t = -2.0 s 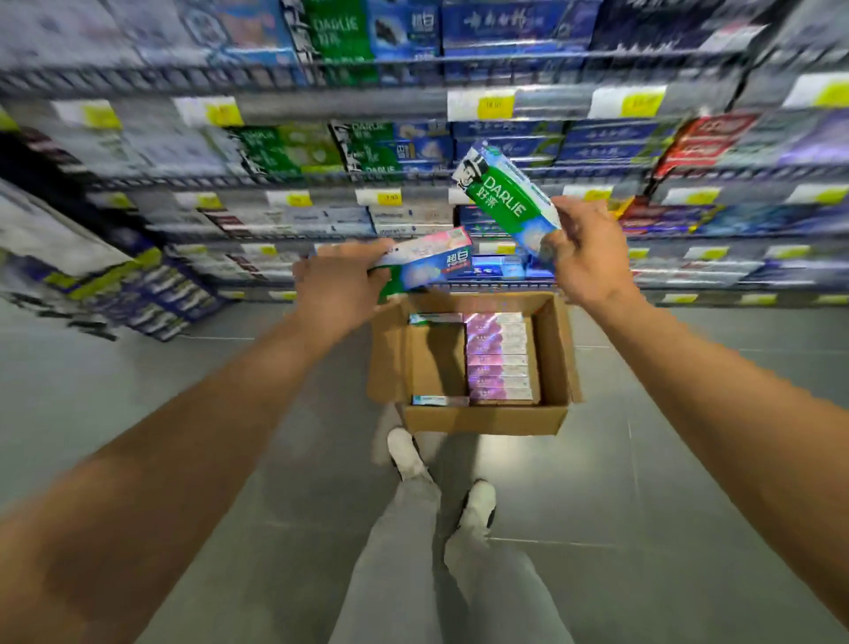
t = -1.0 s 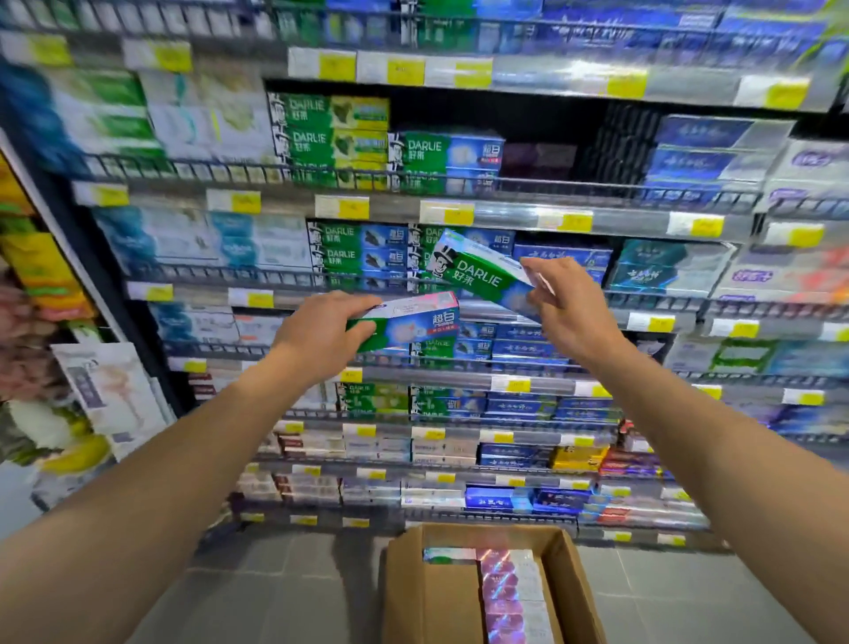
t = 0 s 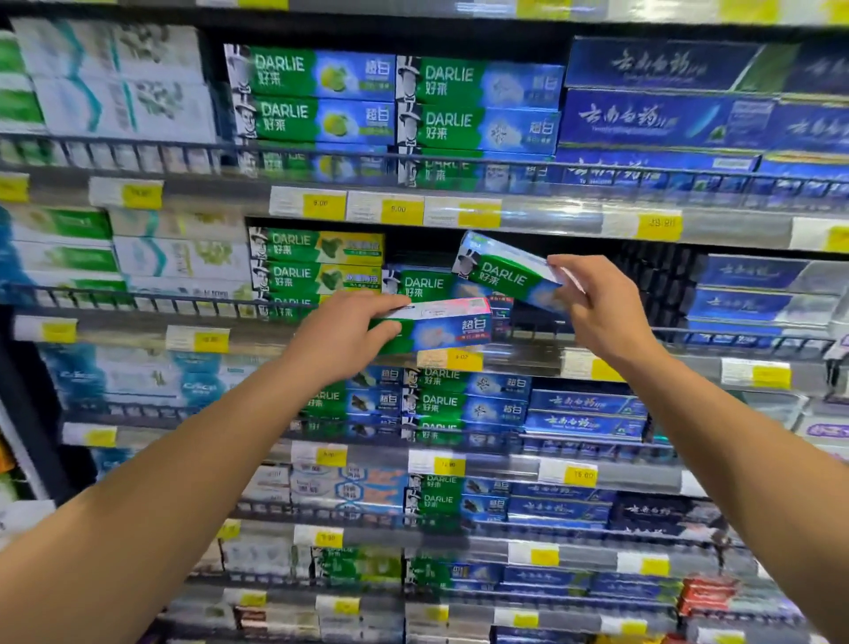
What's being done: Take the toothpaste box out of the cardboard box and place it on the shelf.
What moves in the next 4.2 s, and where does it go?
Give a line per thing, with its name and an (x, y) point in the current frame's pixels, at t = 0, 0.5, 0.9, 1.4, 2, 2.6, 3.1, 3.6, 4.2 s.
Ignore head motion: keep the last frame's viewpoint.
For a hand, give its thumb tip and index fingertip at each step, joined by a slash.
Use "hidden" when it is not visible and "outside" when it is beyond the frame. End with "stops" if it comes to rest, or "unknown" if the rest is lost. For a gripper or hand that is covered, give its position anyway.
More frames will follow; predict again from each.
green and blue Darlie toothpaste box: (515, 274) (525, 265) (513, 261) (500, 258) (465, 255) (485, 246) hidden hidden hidden
green and blue Darlie toothpaste box: (418, 327) (436, 315) (451, 305) (444, 301) (428, 306) (468, 279) (482, 257) (468, 255) (458, 257)
left hand: (398, 322)/(408, 295) (416, 310)/(425, 284) (433, 301)/(441, 275) (421, 299)/(429, 272) (406, 303)/(415, 276) (443, 267)/(454, 236) (425, 274)/(409, 216) (420, 282)/(388, 230) (420, 304)/(392, 250)
right hand: (564, 286)/(553, 261) (565, 289)/(564, 255) (550, 273)/(569, 249) (544, 267)/(566, 248) (506, 259)/(518, 245) (510, 287)/(517, 251) (529, 275)/(536, 254) (514, 258)/(523, 243) (511, 285)/(509, 260)

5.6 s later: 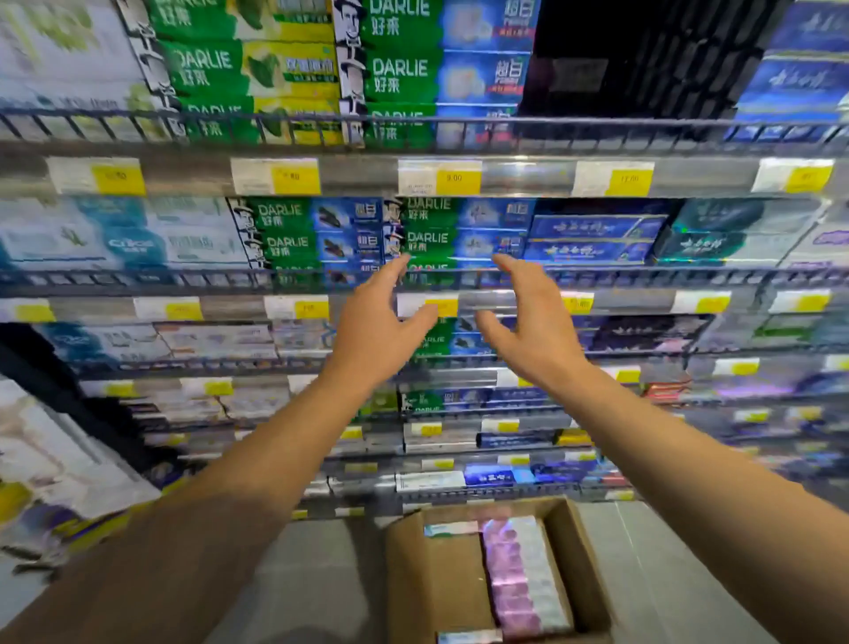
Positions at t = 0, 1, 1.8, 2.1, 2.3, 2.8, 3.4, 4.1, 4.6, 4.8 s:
green and blue Darlie toothpaste box: (470, 637) (470, 637) (467, 636) (466, 637) (466, 642) (483, 582) (498, 549) (511, 542) (552, 506) (571, 493)
green and blue Darlie toothpaste box: (452, 528) (452, 528) (452, 528) (452, 528) (452, 528) (452, 528) (455, 529) (469, 550) (468, 527) (457, 516)
left hand: (436, 301)/(407, 247) (494, 571)/(468, 549) (463, 603)/(452, 585) (461, 596)/(452, 581) (460, 596)/(451, 581) (467, 571)/(452, 553) (466, 539)/(457, 522) (468, 543)/(464, 537) (473, 514)/(472, 505) (463, 510)/(459, 494)
right hand: (479, 309)/(495, 256) (535, 561)/(529, 545) (468, 640)/(469, 635) outside/(468, 632) outside/(468, 634) (485, 584)/(481, 587) (499, 555)/(494, 542) (511, 549)/(515, 533) (552, 511)/(552, 492) (575, 495)/(573, 480)

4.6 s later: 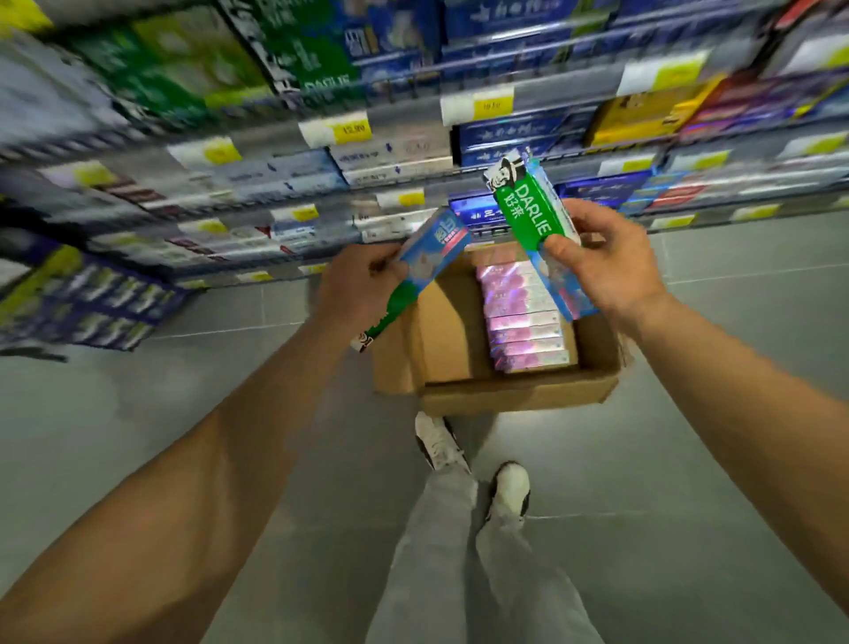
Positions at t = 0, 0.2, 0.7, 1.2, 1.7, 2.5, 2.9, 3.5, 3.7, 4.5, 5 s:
green and blue Darlie toothpaste box: (541, 235) (567, 183) hidden hidden hidden hidden hidden hidden hidden hidden hidden
green and blue Darlie toothpaste box: (410, 279) (338, 264) hidden hidden hidden hidden hidden hidden hidden hidden hidden
left hand: (404, 259)/(408, 245) (310, 249)/(316, 220) unknown
right hand: (544, 244)/(550, 212) (577, 194)/(581, 156) unknown

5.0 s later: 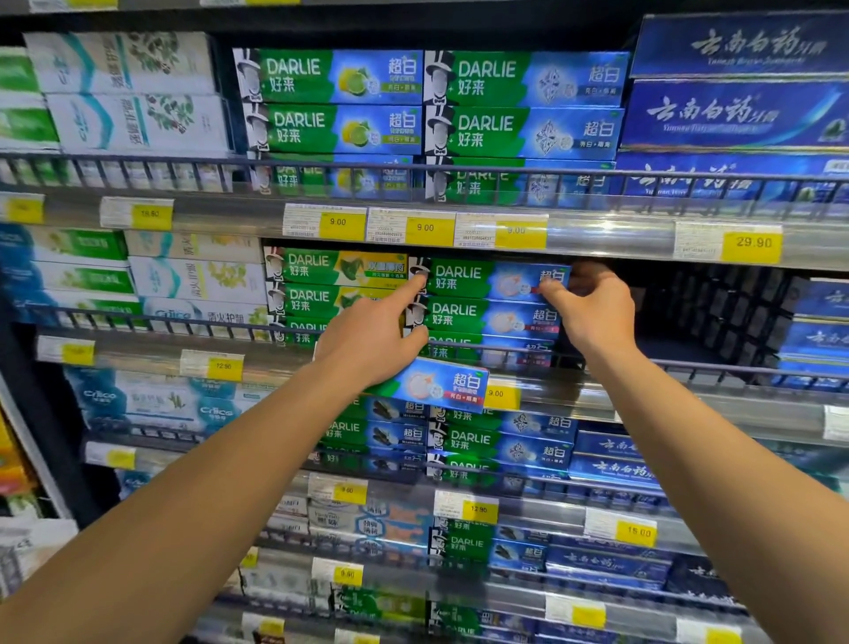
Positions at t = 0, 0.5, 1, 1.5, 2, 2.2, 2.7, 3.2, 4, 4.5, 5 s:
green and blue Darlie toothpaste box: (409, 380) (468, 365) (514, 327) (509, 297) (494, 287) (495, 280) (493, 282) (491, 281) (493, 287) hidden hidden
left hand: (423, 322)/(423, 265) (463, 302)/(459, 279) (442, 324)/(432, 279) (445, 313)/(420, 256) (427, 301)/(403, 251) (422, 291)/(400, 244) (423, 317)/(402, 260) (425, 322)/(403, 268) (456, 442)/(439, 390) outside outside
right hand: (542, 276)/(561, 273) (513, 366)/(519, 343) (579, 330)/(584, 307) (563, 318)/(597, 274) (543, 305)/(577, 262) (542, 298)/(579, 259) (537, 294)/(574, 258) (559, 294)/(567, 274) (558, 439)/(573, 407) outside outside

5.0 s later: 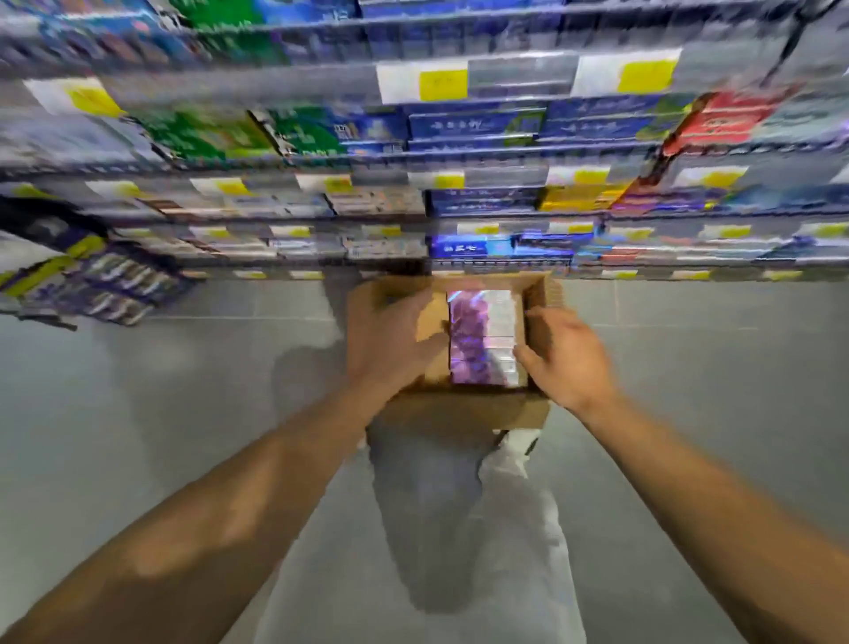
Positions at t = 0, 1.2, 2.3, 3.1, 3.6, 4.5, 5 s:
purple and silver toothpaste box: (483, 343) (483, 343) (441, 350) (442, 347) (450, 316) (550, 390) hidden
purple and silver toothpaste box: (483, 331) (483, 331) (477, 329) (477, 328) (490, 276) hidden hidden
left hand: (455, 333)/(432, 293) (460, 353)/(452, 336) (428, 340)/(424, 327) (426, 333)/(425, 321) (426, 281)/(425, 265) unknown
right hand: (518, 347)/(529, 312) (497, 352)/(511, 336) (488, 348)/(482, 335) (490, 334)/(490, 321) (519, 291)/(514, 273) unknown

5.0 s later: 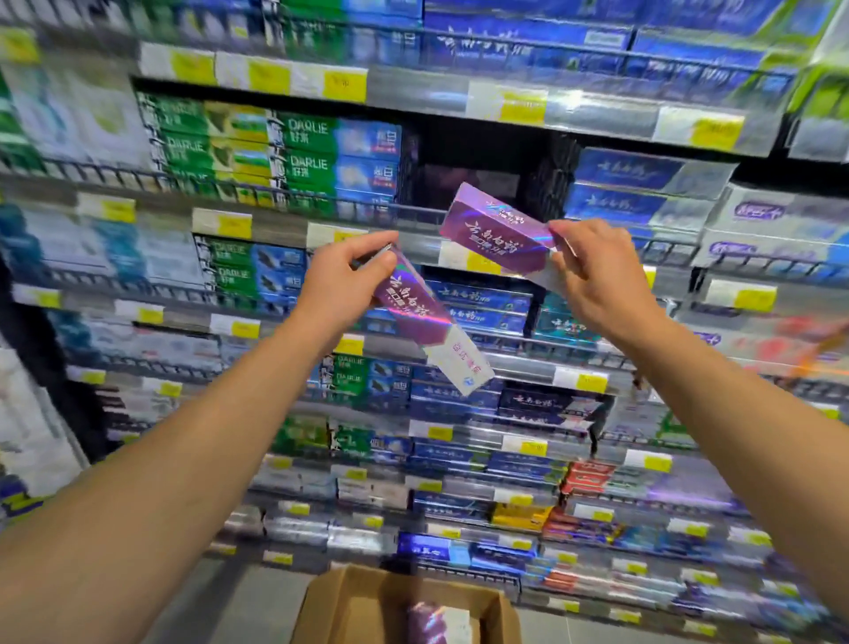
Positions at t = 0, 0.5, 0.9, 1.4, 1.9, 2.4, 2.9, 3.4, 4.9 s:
purple and silver toothpaste box: (427, 320) (406, 255) (402, 255) (428, 240) (460, 180) (461, 197) (451, 214) (460, 220) hidden
purple and silver toothpaste box: (511, 239) (474, 182) (462, 206) (437, 200) hidden hidden hidden hidden hidden
left hand: (390, 253)/(400, 234) (363, 200)/(372, 179) (359, 205)/(365, 185) (376, 193)/(379, 175) (391, 166)/(394, 146) (377, 171)/(379, 155) (373, 198)/(377, 184) (427, 348)/(432, 334) outside
right hand: (558, 251)/(545, 233) (498, 173)/(494, 172) (485, 192)/(478, 185) (452, 203)/(443, 195) (480, 173)/(460, 152) (475, 193)/(464, 173) (463, 208)/(463, 187) (479, 354)/(482, 332) outside

